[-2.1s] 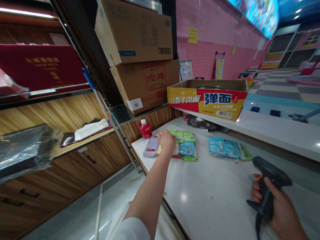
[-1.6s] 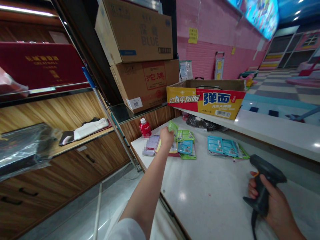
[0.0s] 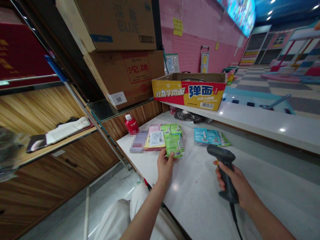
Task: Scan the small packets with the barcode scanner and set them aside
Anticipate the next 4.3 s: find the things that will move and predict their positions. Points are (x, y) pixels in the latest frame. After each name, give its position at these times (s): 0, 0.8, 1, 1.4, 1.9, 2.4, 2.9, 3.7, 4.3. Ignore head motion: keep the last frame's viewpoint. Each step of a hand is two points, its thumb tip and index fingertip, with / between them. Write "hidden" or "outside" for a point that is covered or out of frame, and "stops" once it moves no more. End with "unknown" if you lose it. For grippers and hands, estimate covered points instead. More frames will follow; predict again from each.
black barcode scanner: (223, 162) (246, 157) (245, 157) (245, 159) (245, 162) (243, 162) (212, 172) (218, 167) (238, 158)
green packet: (173, 146) (214, 133) (212, 133) (212, 136) stops
white packet: (156, 139) (156, 139) (156, 139) (156, 139) (159, 136) (162, 135) (174, 153) (175, 153) (200, 132)
left hand: (175, 152)/(172, 150) (211, 136)/(209, 134) (207, 137)/(206, 136) (203, 140)/(202, 141) (162, 138)/(153, 134) (161, 138)/(159, 137) (172, 154)/(172, 152) (174, 155)/(173, 153) (200, 135)/(200, 134)
right hand: (217, 162)/(216, 164) (240, 155)/(236, 156) (239, 155)/(236, 156) (239, 156)/(236, 157) (237, 160)/(234, 160) (235, 160)/(232, 160) (207, 180)/(210, 180) (213, 175)/(211, 173) (232, 158)/(228, 159)

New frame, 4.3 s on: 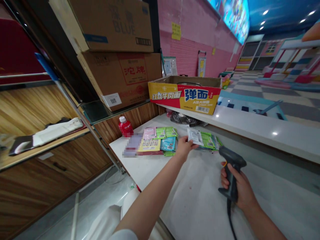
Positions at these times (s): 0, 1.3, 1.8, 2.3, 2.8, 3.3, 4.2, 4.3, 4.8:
black barcode scanner: (233, 165) (232, 167) (225, 167) (210, 180) (207, 178) (208, 178) (233, 166) (233, 167) (233, 164)
pink packet: (149, 133) (146, 132) (167, 154) (167, 158) (162, 154) (162, 154) (189, 143) (196, 138) (203, 137)
left hand: (195, 139)/(195, 138) (148, 135)/(143, 131) (162, 152)/(162, 155) (162, 158)/(162, 160) (161, 159)/(157, 158) (161, 158)/(157, 157) (188, 144)/(184, 145) (195, 139)/(192, 140) (200, 139)/(198, 140)
right hand: (227, 164)/(223, 165) (225, 168)/(222, 167) (218, 169)/(215, 167) (204, 190)/(203, 185) (201, 189)/(201, 187) (202, 188)/(201, 187) (226, 165)/(223, 165) stops

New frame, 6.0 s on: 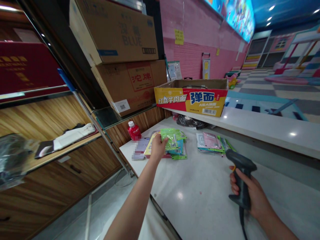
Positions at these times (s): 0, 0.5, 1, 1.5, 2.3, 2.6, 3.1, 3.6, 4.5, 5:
black barcode scanner: (242, 169) (219, 178) (218, 183) (238, 170) (249, 169) (249, 168) (249, 169) (245, 169) (218, 183) (227, 172)
green packet: (168, 138) (168, 155) (168, 156) (174, 157) (204, 137) stops
green packet: (179, 135) (179, 135) (179, 135) (179, 135) (179, 135) (179, 135) (179, 132) (172, 142) (167, 156) (170, 157)
left hand: (167, 139)/(165, 139) (167, 158)/(165, 157) (167, 158)/(165, 157) (173, 158)/(171, 157) (201, 136)/(200, 136) (190, 132)/(188, 133) (178, 133)/(172, 128) (172, 145)/(170, 144) (167, 161)/(166, 159) (170, 160)/(168, 158)
right hand: (234, 170)/(231, 169) (213, 187)/(211, 183) (211, 194)/(211, 193) (229, 170)/(227, 170) (242, 166)/(238, 167) (241, 166)/(237, 166) (239, 167)/(237, 166) (236, 168)/(233, 167) (210, 195)/(210, 194) (222, 176)/(219, 176)

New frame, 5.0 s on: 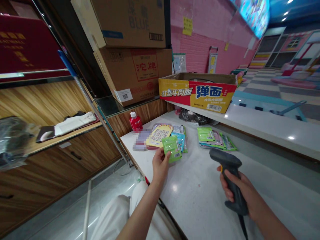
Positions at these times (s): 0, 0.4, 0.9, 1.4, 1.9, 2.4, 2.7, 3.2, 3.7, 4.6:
black barcode scanner: (229, 167) (248, 166) (248, 164) (248, 163) (248, 164) (247, 165) (247, 165) (247, 167) (223, 168) (226, 168)
green packet: (171, 149) (196, 140) (205, 131) (207, 132) (208, 132) stops
blue packet: (180, 141) (180, 141) (180, 141) (180, 141) (180, 141) (180, 141) (186, 136) (183, 143) (178, 147) (178, 150)
left hand: (171, 153)/(169, 150) (194, 141)/(192, 140) (202, 132)/(202, 133) unknown
right hand: (223, 170)/(219, 170) (241, 165)/(236, 165) (240, 163)/(236, 163) (240, 162)/(236, 163) (241, 162)/(236, 162) (241, 163)/(236, 163) (240, 164)/(236, 164) (239, 165)/(235, 164) (218, 172)/(214, 171) (220, 170)/(218, 170)

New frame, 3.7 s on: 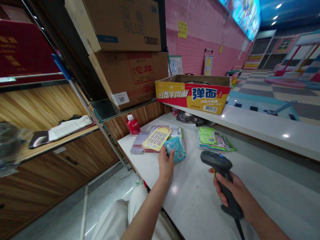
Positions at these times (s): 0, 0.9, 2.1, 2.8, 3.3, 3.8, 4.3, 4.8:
black barcode scanner: (220, 169) (222, 168) (248, 164) (248, 168) (247, 167) (247, 165) (246, 165) (212, 180)
blue packet: (175, 149) (176, 152) (208, 132) stops
white packet: (175, 131) (175, 131) (175, 131) (175, 131) (175, 131) (179, 129) (181, 124) (178, 152)
left hand: (173, 149)/(171, 148) (174, 149)/(172, 150) (201, 136)/(200, 133) (169, 138)/(168, 137) (169, 132)/(165, 133) (180, 132)/(172, 127) (179, 129)/(178, 128) (178, 153)/(176, 152)
right hand: (215, 173)/(211, 171) (217, 171)/(215, 171) (241, 162)/(238, 163) (240, 165)/(236, 165) (240, 165)/(236, 166) (239, 164)/(237, 166) (237, 165)/(235, 165) (207, 189)/(210, 188)

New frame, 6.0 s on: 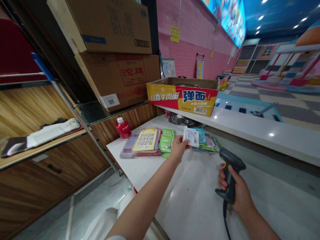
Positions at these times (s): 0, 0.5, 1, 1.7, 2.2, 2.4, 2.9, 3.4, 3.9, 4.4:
black barcode scanner: (232, 167) (232, 165) (232, 165) (232, 168) (213, 171) (204, 177) (206, 179) (230, 168) (235, 167) (235, 166)
white packet: (191, 137) (197, 133) (199, 132) (198, 134) (198, 134) (198, 134) (198, 134) (198, 134) (198, 134) hidden
green packet: (166, 143) (166, 143) (166, 143) (172, 145) (164, 158) (161, 158) (159, 158) (166, 162) (189, 138) (199, 131)
left hand: (190, 138)/(187, 138) (194, 135)/(190, 136) (194, 137)/(190, 137) (172, 144)/(168, 137) (164, 153)/(162, 157) (163, 155)/(162, 157) (161, 155)/(160, 157) (166, 153)/(164, 156) (187, 140)/(181, 139) (193, 131)/(190, 131)
right hand: (227, 166)/(223, 168) (227, 164)/(222, 166) (227, 165)/(223, 166) (226, 167)/(222, 168) (207, 176)/(205, 173) (198, 185)/(198, 182) (199, 189)/(200, 188) (225, 168)/(221, 169) (231, 166)/(226, 167) (230, 164)/(226, 166)

